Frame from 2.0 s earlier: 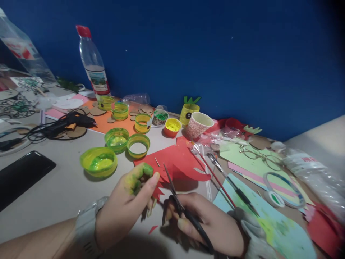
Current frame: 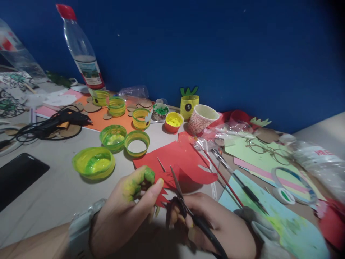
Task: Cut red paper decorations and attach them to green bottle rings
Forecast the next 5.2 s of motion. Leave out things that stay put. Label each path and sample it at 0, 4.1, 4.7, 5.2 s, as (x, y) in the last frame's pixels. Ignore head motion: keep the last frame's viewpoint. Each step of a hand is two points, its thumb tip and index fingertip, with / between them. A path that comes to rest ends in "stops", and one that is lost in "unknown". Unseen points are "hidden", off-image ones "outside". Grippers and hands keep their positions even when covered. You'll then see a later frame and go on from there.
black-handled scissors: (187, 209) (200, 215) (180, 217) (188, 220)
red paper sheet with zigzag cutout: (181, 173) (175, 160) (179, 166) (181, 174)
left hand: (160, 178)/(154, 196) (159, 166)/(157, 180) (158, 177)/(157, 193) (169, 180)/(166, 203)
right hand: (179, 236)/(184, 233) (200, 251)/(181, 233) outside/(168, 238) outside/(177, 255)

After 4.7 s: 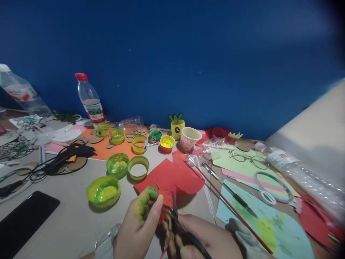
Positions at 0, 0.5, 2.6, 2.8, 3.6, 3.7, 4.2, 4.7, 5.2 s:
black-handled scissors: (180, 226) (189, 233) hidden hidden (189, 234) (189, 235) (188, 234) stops
red paper sheet with zigzag cutout: (175, 183) (177, 190) stops
left hand: (160, 196)/(161, 211) (169, 197)/(168, 218) (173, 203)/(176, 225) (177, 206)/(190, 234) (174, 211)/(177, 235) (173, 211)/(179, 237) (172, 212)/(176, 235) (174, 211)/(180, 238) (173, 210)/(175, 236)
right hand: (185, 258)/(174, 249) outside unknown

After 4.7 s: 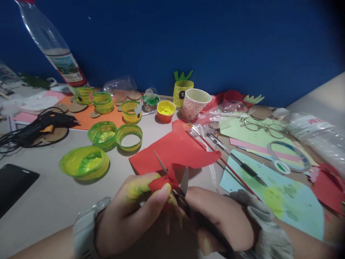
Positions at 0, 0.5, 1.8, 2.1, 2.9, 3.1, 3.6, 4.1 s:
black-handled scissors: (188, 207) (186, 207) (183, 206) (182, 205) (180, 202) (180, 198) (176, 191) (172, 194)
left hand: (169, 183)/(176, 215) (168, 182)/(169, 211) (162, 176)/(165, 204) (162, 173)/(163, 203) (160, 173)/(164, 194) (160, 173)/(163, 191) (154, 180)/(162, 184) (150, 176)/(159, 177)
right hand: (184, 252)/(164, 222) outside/(164, 224) (176, 248)/(173, 230) (177, 245)/(180, 227) (176, 233)/(180, 223) (191, 242)/(177, 222) (168, 230)/(170, 218) (169, 223)/(172, 219)

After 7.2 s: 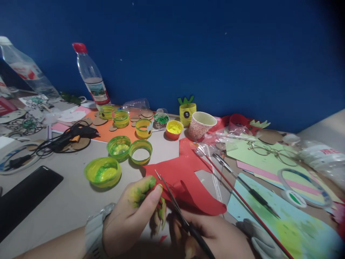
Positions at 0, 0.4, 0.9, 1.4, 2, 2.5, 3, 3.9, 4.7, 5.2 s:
black-handled scissors: (184, 222) (185, 222) (185, 223) (184, 224) (184, 214) (184, 220) (188, 223) (187, 224) stops
red paper sheet with zigzag cutout: (182, 187) (183, 187) (182, 189) (183, 191) (182, 179) (182, 179) (181, 186) (181, 184) (181, 184) (180, 187)
left hand: (164, 183)/(163, 210) (165, 184)/(163, 211) (163, 185)/(161, 210) (161, 187)/(161, 205) (166, 190)/(168, 208) (158, 183)/(163, 195) (166, 192)/(162, 216) (172, 188)/(167, 211) (169, 188)/(169, 215) (169, 198)/(174, 203)
right hand: (170, 236)/(178, 243) (171, 238)/(179, 242) (174, 231)/(177, 240) (172, 237)/(173, 242) (170, 237)/(168, 237) (171, 256)/(177, 246) (174, 258)/(167, 228) (168, 254)/(179, 241) outside/(184, 252) outside/(170, 242)

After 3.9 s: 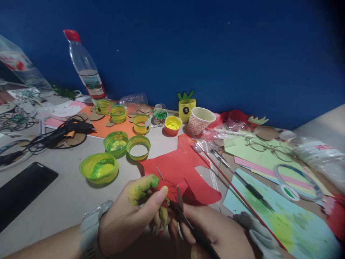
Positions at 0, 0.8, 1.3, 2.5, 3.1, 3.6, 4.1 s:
black-handled scissors: (184, 218) (185, 218) (185, 220) (180, 221) (214, 194) (194, 225) (190, 221)
red paper sheet with zigzag cutout: (180, 179) (179, 179) (179, 182) (168, 167) (177, 190) (173, 207) (172, 210)
left hand: (170, 183)/(165, 206) (167, 183)/(167, 210) (167, 193)/(172, 197) (147, 162)/(153, 182) (169, 197)/(167, 220) (164, 187)/(162, 207) (168, 197)/(171, 209)
right hand: (166, 248)/(176, 234) (172, 258)/(181, 245) (172, 258)/(167, 236) outside/(166, 244) (195, 217)/(200, 202) outside/(189, 240) outside/(186, 239)

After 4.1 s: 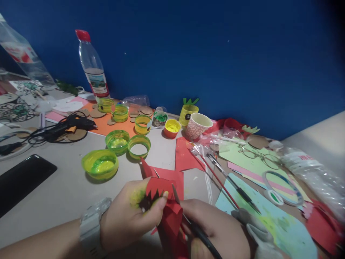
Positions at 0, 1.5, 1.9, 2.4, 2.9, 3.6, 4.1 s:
left hand: (166, 195)/(168, 207) (169, 196)/(166, 213) (171, 195)/(168, 211) (169, 197)/(166, 205) (170, 198)/(164, 217) (169, 197)/(164, 216) (168, 198)/(171, 218)
right hand: outside/(180, 235) (170, 253)/(175, 235) (178, 246)/(178, 233) (179, 255)/(181, 235) (185, 250)/(179, 236) (191, 250)/(183, 237) (190, 253)/(184, 235)

